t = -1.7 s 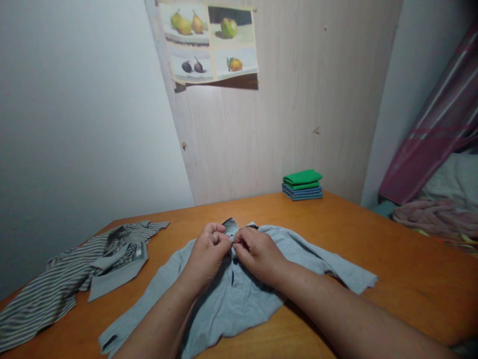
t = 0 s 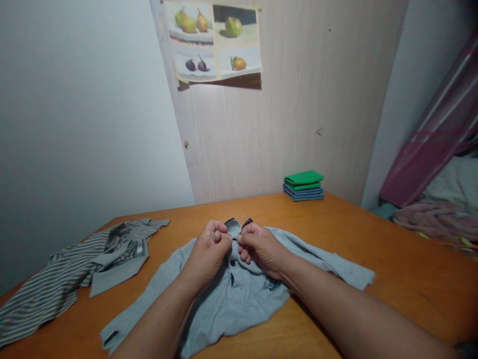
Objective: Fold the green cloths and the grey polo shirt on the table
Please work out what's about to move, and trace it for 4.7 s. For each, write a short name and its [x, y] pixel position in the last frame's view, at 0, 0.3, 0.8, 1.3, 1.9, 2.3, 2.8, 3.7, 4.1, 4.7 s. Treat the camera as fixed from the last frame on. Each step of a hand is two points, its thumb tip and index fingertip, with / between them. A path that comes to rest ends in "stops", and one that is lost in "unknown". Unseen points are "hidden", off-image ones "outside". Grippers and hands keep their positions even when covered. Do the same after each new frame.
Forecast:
right hand: [237, 239]/[242, 237] [239, 244]/[243, 238] [240, 245]/[242, 245] [240, 245]/[239, 246] [239, 244]/[238, 244] [239, 246]/[237, 248] [240, 245]/[238, 245] [236, 246]/[237, 248] [237, 246]/[237, 249] [234, 240]/[237, 238]

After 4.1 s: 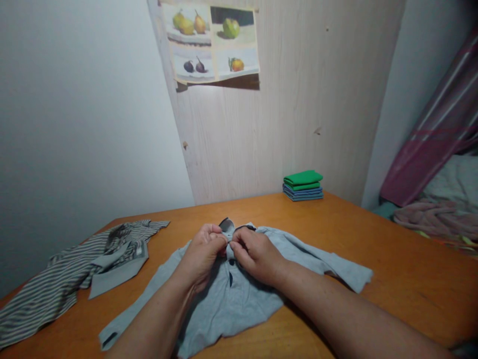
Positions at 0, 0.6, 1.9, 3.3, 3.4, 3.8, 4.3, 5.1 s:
left hand: [229, 239]/[221, 232] [230, 241]/[222, 231] [219, 236]/[218, 232] [235, 260]/[223, 277] [235, 256]/[222, 279] [211, 228]/[208, 236] [212, 238]/[210, 246] [211, 240]/[216, 227]
right hand: [235, 247]/[235, 249] [232, 240]/[236, 239] [247, 234]/[250, 239] [253, 230]/[257, 229] [250, 234]/[259, 240] [255, 222]/[255, 230] [261, 213]/[259, 217] [262, 220]/[259, 214]

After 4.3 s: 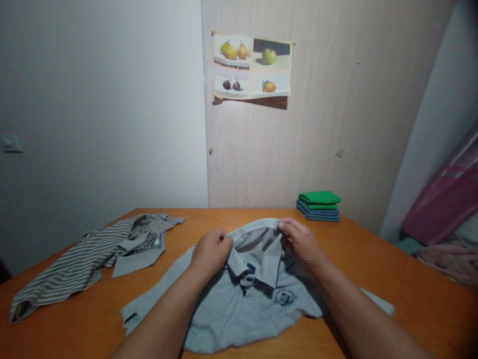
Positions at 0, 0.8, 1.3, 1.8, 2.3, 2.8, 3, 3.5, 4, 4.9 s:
left hand: [228, 240]/[226, 248] [228, 242]/[234, 231] [237, 252]/[248, 248] [233, 256]/[241, 261] [241, 255]/[240, 260] [242, 247]/[241, 257] [242, 247]/[241, 257] [247, 253]/[252, 260] [248, 252]/[244, 263] [212, 240]/[214, 237]
right hand: [280, 224]/[277, 227] [278, 231]/[276, 225] [271, 263]/[257, 263] [268, 259]/[264, 260] [262, 260]/[258, 262] [258, 252]/[258, 259] [259, 250]/[259, 257] [257, 252]/[255, 258] [256, 254]/[261, 263] [286, 251]/[283, 245]

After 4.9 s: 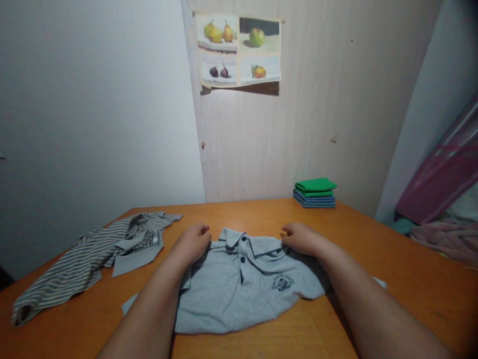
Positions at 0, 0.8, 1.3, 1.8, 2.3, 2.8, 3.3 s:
grey polo shirt: [243, 287] [241, 270] [242, 274] [244, 278] [244, 279] [241, 280] [235, 292]
left hand: [209, 234]/[211, 231] [182, 213]/[184, 215] [203, 215]/[201, 231] [221, 240]/[219, 243] [219, 248]/[220, 248] [196, 265]/[192, 261] [145, 322]/[139, 328]
right hand: [283, 239]/[280, 234] [296, 211]/[293, 212] [305, 199]/[302, 204] [282, 222]/[280, 213] [281, 236]/[280, 236] [290, 210]/[290, 213] [324, 280]/[324, 279]

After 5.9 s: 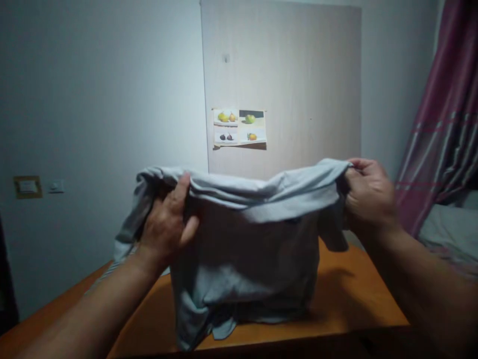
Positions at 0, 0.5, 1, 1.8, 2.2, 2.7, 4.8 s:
grey polo shirt: [246, 244] [249, 268] [233, 253] [236, 258] [240, 275] [248, 302] [242, 290]
left hand: [197, 215]/[185, 174] [207, 242]/[213, 218] [209, 265]/[207, 263] [193, 280]/[187, 292] [182, 319]/[170, 332] [185, 348]/outside unknown
right hand: [346, 167]/[348, 165] [289, 203]/[288, 205] [277, 263]/[274, 264] [288, 262]/[289, 268] [319, 273]/[323, 279] [329, 292]/[336, 305] [306, 280]/[304, 279]

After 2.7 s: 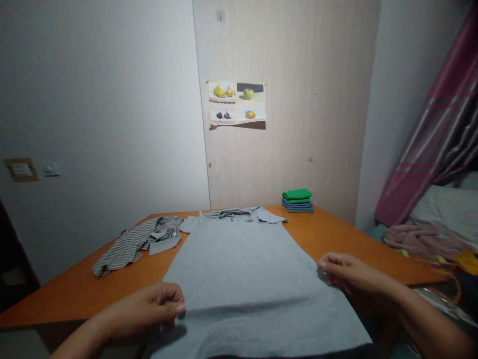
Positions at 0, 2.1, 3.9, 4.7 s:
grey polo shirt: [243, 271] [238, 262] [242, 252] [240, 247]
right hand: [317, 261]/[323, 272] [298, 253]/[296, 252] [253, 208]/[252, 210] [260, 211]/[261, 211]

